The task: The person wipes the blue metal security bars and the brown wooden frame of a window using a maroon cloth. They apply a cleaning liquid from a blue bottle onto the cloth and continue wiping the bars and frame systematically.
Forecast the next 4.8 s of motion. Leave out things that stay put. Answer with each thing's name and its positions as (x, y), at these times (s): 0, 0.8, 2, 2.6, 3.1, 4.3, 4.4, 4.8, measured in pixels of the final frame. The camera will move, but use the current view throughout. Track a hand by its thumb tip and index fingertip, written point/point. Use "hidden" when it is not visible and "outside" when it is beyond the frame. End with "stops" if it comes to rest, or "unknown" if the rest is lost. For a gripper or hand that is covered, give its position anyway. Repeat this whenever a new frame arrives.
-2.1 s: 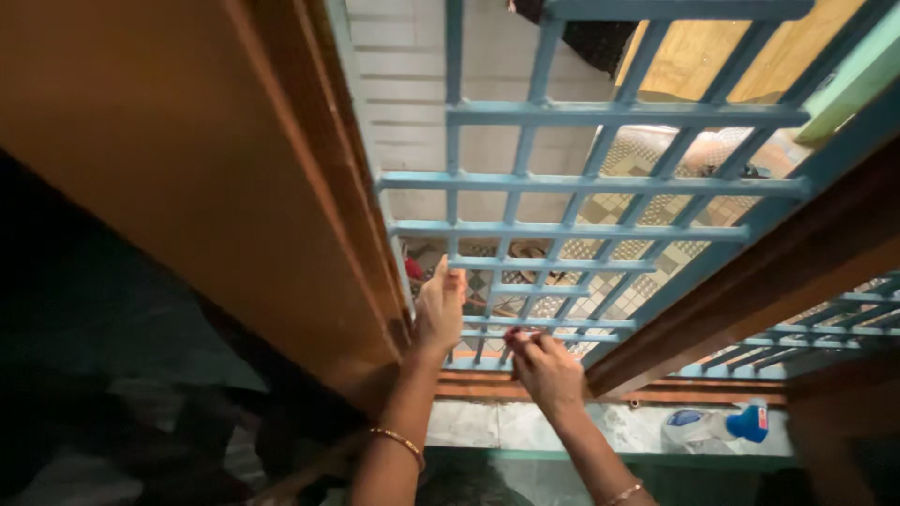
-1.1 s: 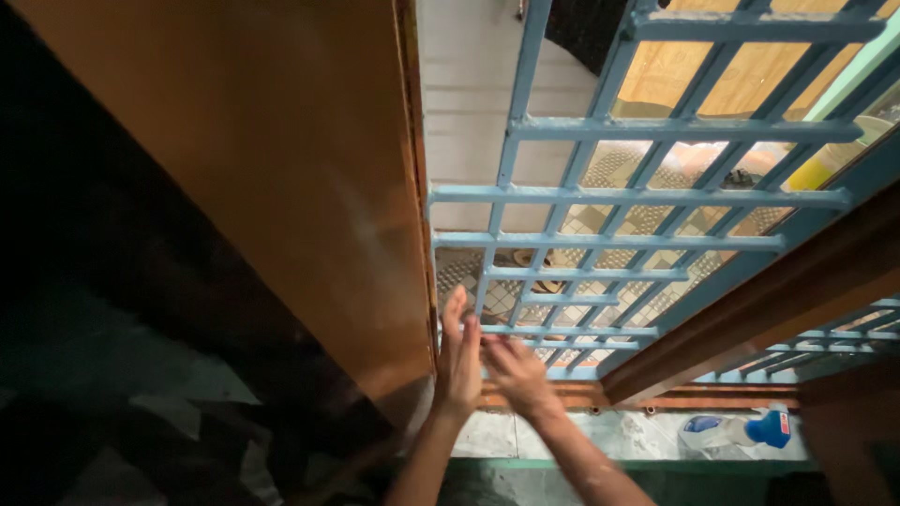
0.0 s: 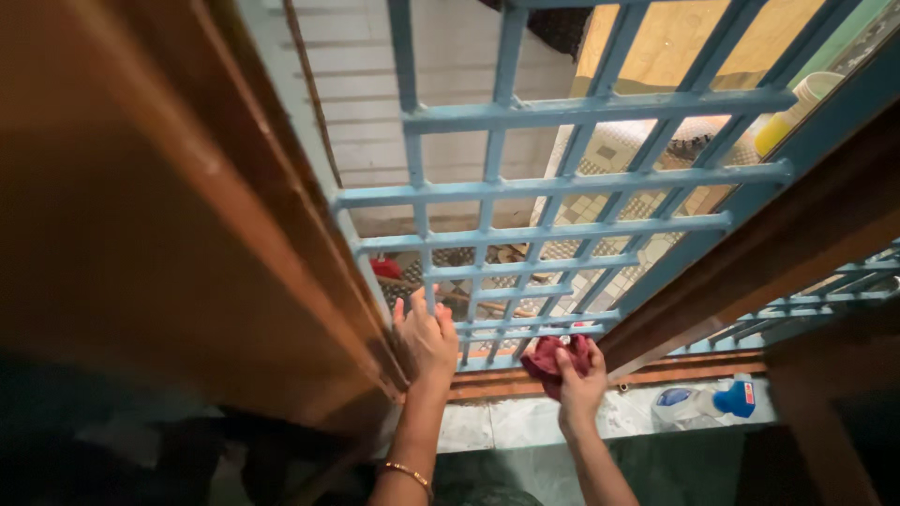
maroon cloth: (554, 361) (558, 345) (547, 362) (401, 377) (411, 369) (378, 347) (382, 364) (417, 396)
left hand: (440, 304)/(435, 284) (435, 304)/(424, 285) (449, 325)/(426, 292) (398, 439)/(412, 415) (417, 421)/(432, 415) (356, 389)/(332, 368) (358, 388)/(334, 373) (366, 394)/(349, 383)
right hand: (563, 355)/(581, 340) (558, 371)/(549, 344) (545, 379)/(538, 365) (397, 375)/(403, 354) (402, 375)/(405, 354) (387, 373)/(378, 352) (393, 389)/(387, 371) (411, 404)/(404, 381)

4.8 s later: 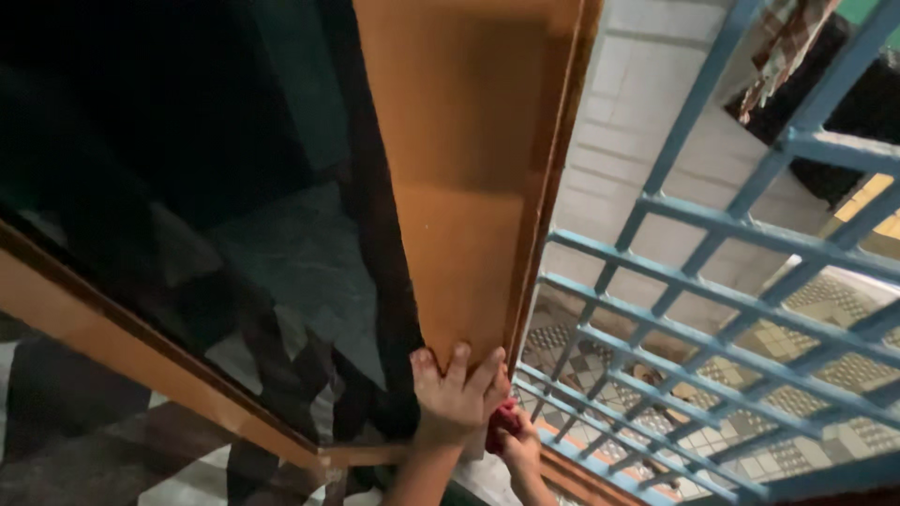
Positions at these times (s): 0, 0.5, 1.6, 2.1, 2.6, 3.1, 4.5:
maroon cloth: (502, 423) (510, 415) (507, 351) (510, 320) (514, 290) (525, 198) (537, 172)
left hand: (496, 368)/(497, 345) (502, 372)/(499, 348) (487, 382)/(495, 356) (486, 384)/(490, 356) (483, 372)/(488, 348) (480, 282)/(474, 228) (507, 156)/(498, 47)
right hand: (495, 427)/(497, 404) (499, 423)/(503, 405) (508, 391)/(511, 362) (506, 371)/(514, 341) (513, 330)/(519, 300) (523, 258)/(533, 213) (524, 198)/(533, 137)

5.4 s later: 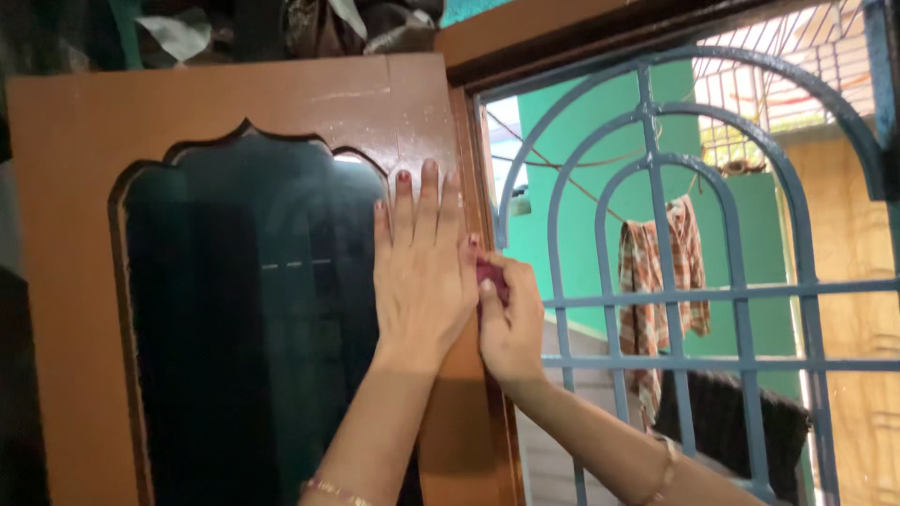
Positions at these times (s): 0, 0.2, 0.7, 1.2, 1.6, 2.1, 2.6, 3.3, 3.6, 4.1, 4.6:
maroon cloth: (491, 278) (495, 344) (483, 160) (481, 230) (438, 50) (529, 40) (611, 8) outside outside outside outside
left hand: (469, 240)/(450, 171) (469, 233)/(450, 168) (461, 223)/(447, 164) (460, 173)/(441, 114) (454, 146)/(438, 108) (447, 116)/(418, 53) (442, 113)/(412, 50) (463, 109)/(439, 47) (670, 145)/(631, 80) (749, 194)/(684, 103) (778, 214)/(717, 164)
right hand: (491, 286)/(486, 261) (493, 348)/(497, 317) (491, 136)/(501, 106) (483, 238)/(483, 215) (453, 81)/(439, 29) (538, 52)/(509, 27) (602, 42)/(586, 25) outside outside outside outside

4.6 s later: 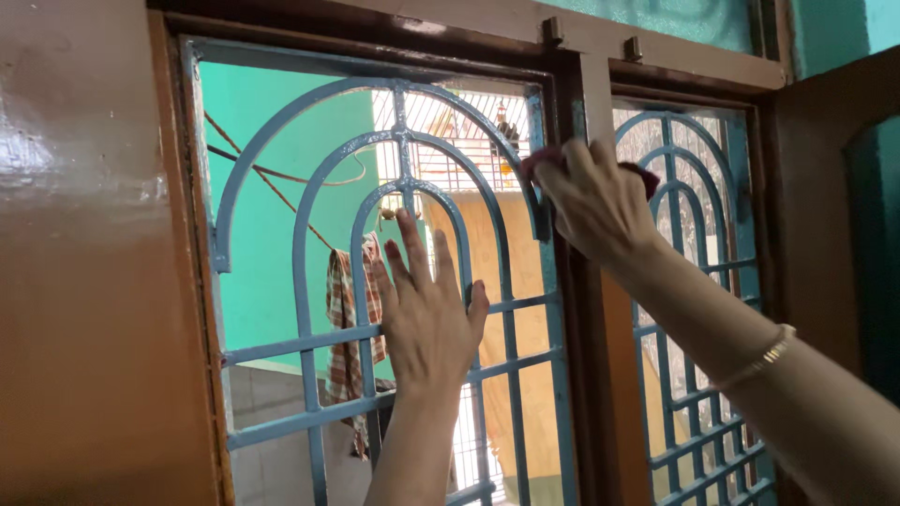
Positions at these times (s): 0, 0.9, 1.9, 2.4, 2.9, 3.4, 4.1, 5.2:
maroon cloth: (584, 169) (600, 392) (595, 402) (607, 393) (592, 382) (585, 369) outside outside
left hand: (477, 281)/(431, 231) (490, 317)/(465, 306) (494, 323)/(467, 311) (493, 323)/(465, 311) (493, 323)/(465, 309) (492, 341)/(463, 298) outside outside
right hand: (562, 197)/(549, 170) (586, 427)/(556, 379) (619, 433)/(571, 422) (569, 430)/(561, 416) (616, 434)/(561, 415) (631, 417)/(554, 383) outside outside

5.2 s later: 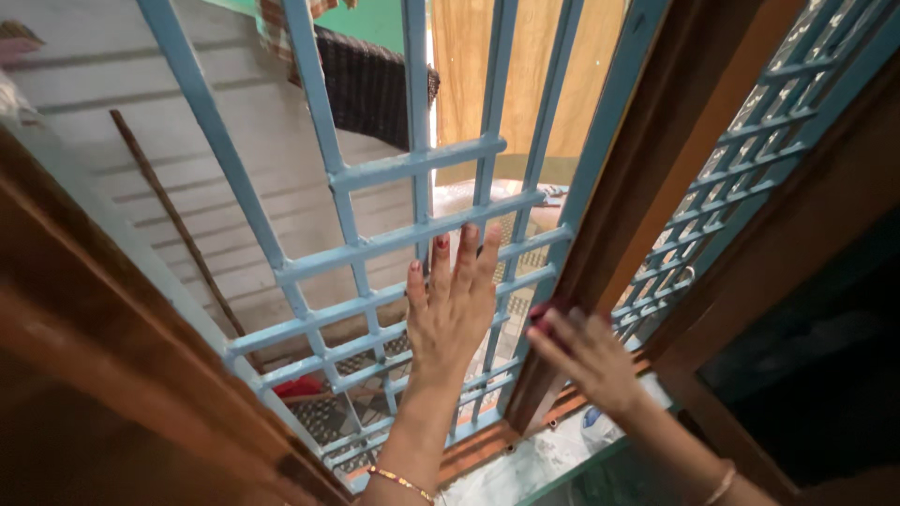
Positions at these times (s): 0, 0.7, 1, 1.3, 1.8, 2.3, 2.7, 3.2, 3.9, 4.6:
maroon cloth: (551, 322) (515, 399) (524, 374) (501, 419) (488, 428) (458, 440) (428, 460) (449, 449) (554, 491) (606, 493)
left hand: (476, 261)/(491, 223) (457, 410)/(459, 371) (440, 433)/(452, 394) (435, 431)/(449, 390) (424, 445)/(440, 403) outside/(390, 504) (426, 504)/(392, 479) outside/(396, 484) (527, 483)/(528, 469) (639, 446)/(623, 422)
right hand: (564, 343)/(529, 335) (526, 423)/(499, 397) (540, 414)/(518, 390) (509, 447)/(487, 430) (493, 454)/(478, 436) (466, 456)/(455, 439) (424, 479)/(416, 466) (448, 468)/(439, 448) (573, 464)/(559, 458) (619, 487)/(612, 439)

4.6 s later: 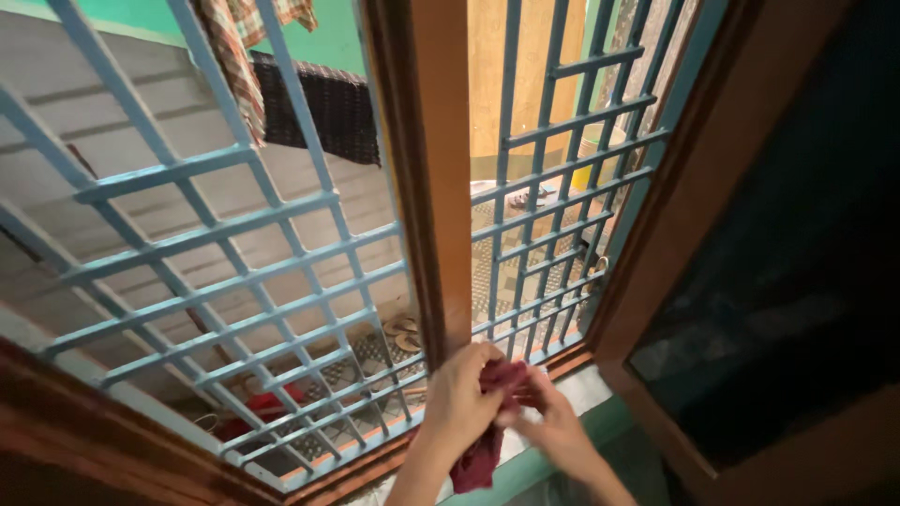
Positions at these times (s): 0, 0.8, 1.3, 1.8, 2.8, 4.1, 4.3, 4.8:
maroon cloth: (487, 422) (450, 396) (431, 381) (448, 358) (474, 399) (646, 408) (640, 403) (615, 369)
spray bottle with blue nozzle: (508, 360) (508, 360) (508, 360) (508, 360) hidden (547, 418) (545, 410) (560, 397)
left hand: (509, 378)/(496, 358) (392, 348)/(389, 339) (415, 325)/(427, 314) (418, 378)/(458, 370) (390, 390)/(452, 370) (578, 419)/(549, 378) (568, 399)/(541, 377) (591, 366)/(574, 370)
right hand: (505, 420)/(505, 380) (508, 343)/(498, 338) (420, 337)/(416, 301) (468, 291)/(446, 289) (521, 355)/(516, 333) (683, 391)/(626, 374) (673, 381)/(621, 369) (642, 341)/(600, 340)

